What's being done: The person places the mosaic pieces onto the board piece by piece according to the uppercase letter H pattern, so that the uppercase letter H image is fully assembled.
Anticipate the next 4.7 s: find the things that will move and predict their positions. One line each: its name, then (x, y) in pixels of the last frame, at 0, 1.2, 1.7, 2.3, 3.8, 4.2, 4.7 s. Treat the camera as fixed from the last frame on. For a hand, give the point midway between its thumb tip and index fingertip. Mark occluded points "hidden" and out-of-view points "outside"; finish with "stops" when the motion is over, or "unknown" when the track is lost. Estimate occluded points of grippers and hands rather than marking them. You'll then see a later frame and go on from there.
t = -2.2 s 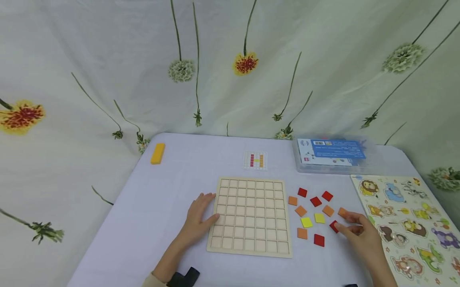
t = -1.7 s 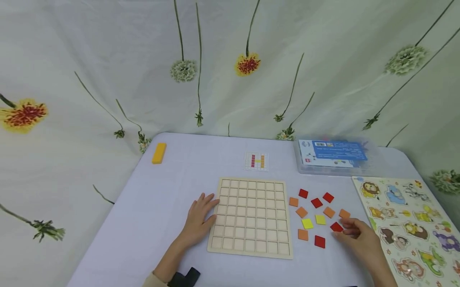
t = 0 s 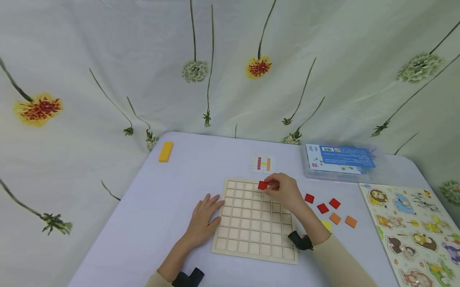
red square tile: (263, 185) (248, 194) stops
red square tile: (323, 208) (323, 208) (323, 208) (323, 208) (324, 206) (319, 198) (275, 190)
right hand: (256, 186) (240, 195) (270, 188) (320, 197) (315, 207) (308, 197) (267, 189)

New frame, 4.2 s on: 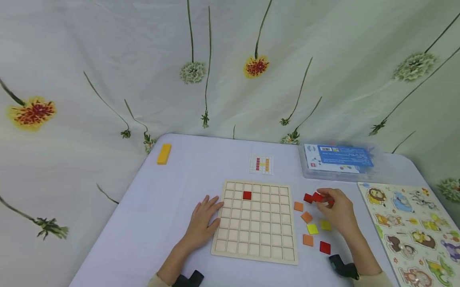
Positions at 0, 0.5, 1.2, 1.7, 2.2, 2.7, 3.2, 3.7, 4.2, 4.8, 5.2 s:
red square tile: (318, 198) (274, 190) (248, 204) stops
red square tile: (308, 198) (308, 198) (308, 198) (308, 198) (308, 198) (308, 198) (308, 198) (308, 198) (309, 198) (313, 196) (292, 196)
right hand: (307, 197) (265, 190) (239, 202) (238, 203) (261, 192) (301, 187) (302, 193) (300, 198) (301, 200) (305, 198) (284, 198)

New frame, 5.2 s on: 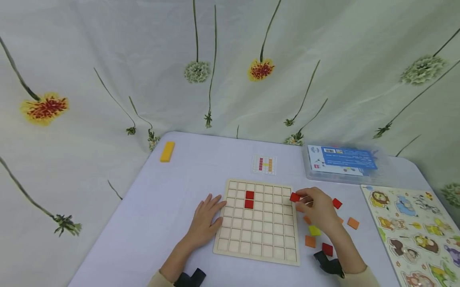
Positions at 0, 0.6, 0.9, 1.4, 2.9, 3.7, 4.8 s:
red square tile: (295, 197) (253, 209) (249, 212) stops
red square tile: (327, 250) (327, 250) (327, 250) (327, 250) (327, 250) (327, 250) (309, 228)
right hand: (287, 199) (246, 209) (241, 213) (241, 214) (320, 239) (316, 246) (299, 228)

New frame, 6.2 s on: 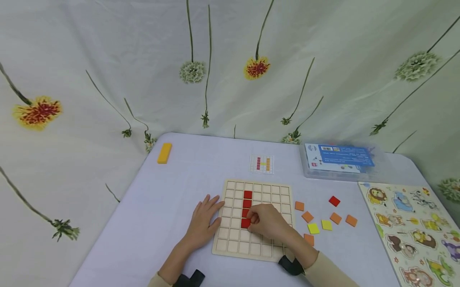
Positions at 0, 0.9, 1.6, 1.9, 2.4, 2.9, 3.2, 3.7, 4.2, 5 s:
red square tile: (334, 201) (334, 201) (334, 201) (334, 201) (334, 200) (334, 200) (335, 199) (323, 194) (276, 214) (246, 235)
right hand: (240, 225) (317, 189) (328, 195) (326, 199) (325, 201) (326, 201) (327, 200) (313, 196) (266, 215) (237, 235)

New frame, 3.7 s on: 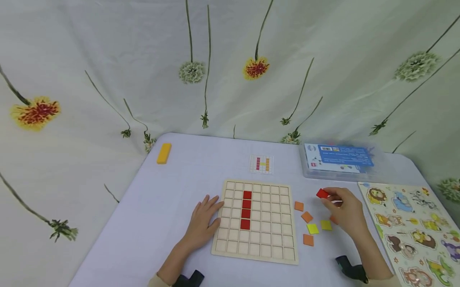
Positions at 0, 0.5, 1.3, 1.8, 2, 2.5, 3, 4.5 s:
red square tile: (322, 194) (275, 214) (245, 235) stops
right hand: (313, 196) (265, 215) (236, 236) (243, 232) (259, 225) (320, 214) (322, 219) (321, 224)

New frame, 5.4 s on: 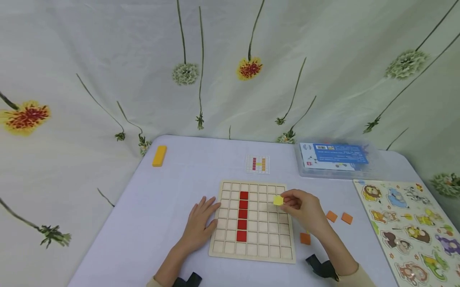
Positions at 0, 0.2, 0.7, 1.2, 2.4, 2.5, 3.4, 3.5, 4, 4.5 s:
yellow square tile: (278, 200) (264, 205) (253, 213) stops
right hand: (272, 202) (258, 206) (246, 214) (246, 215) (306, 209) (306, 211) (302, 224) (301, 224) (301, 226) (306, 222)

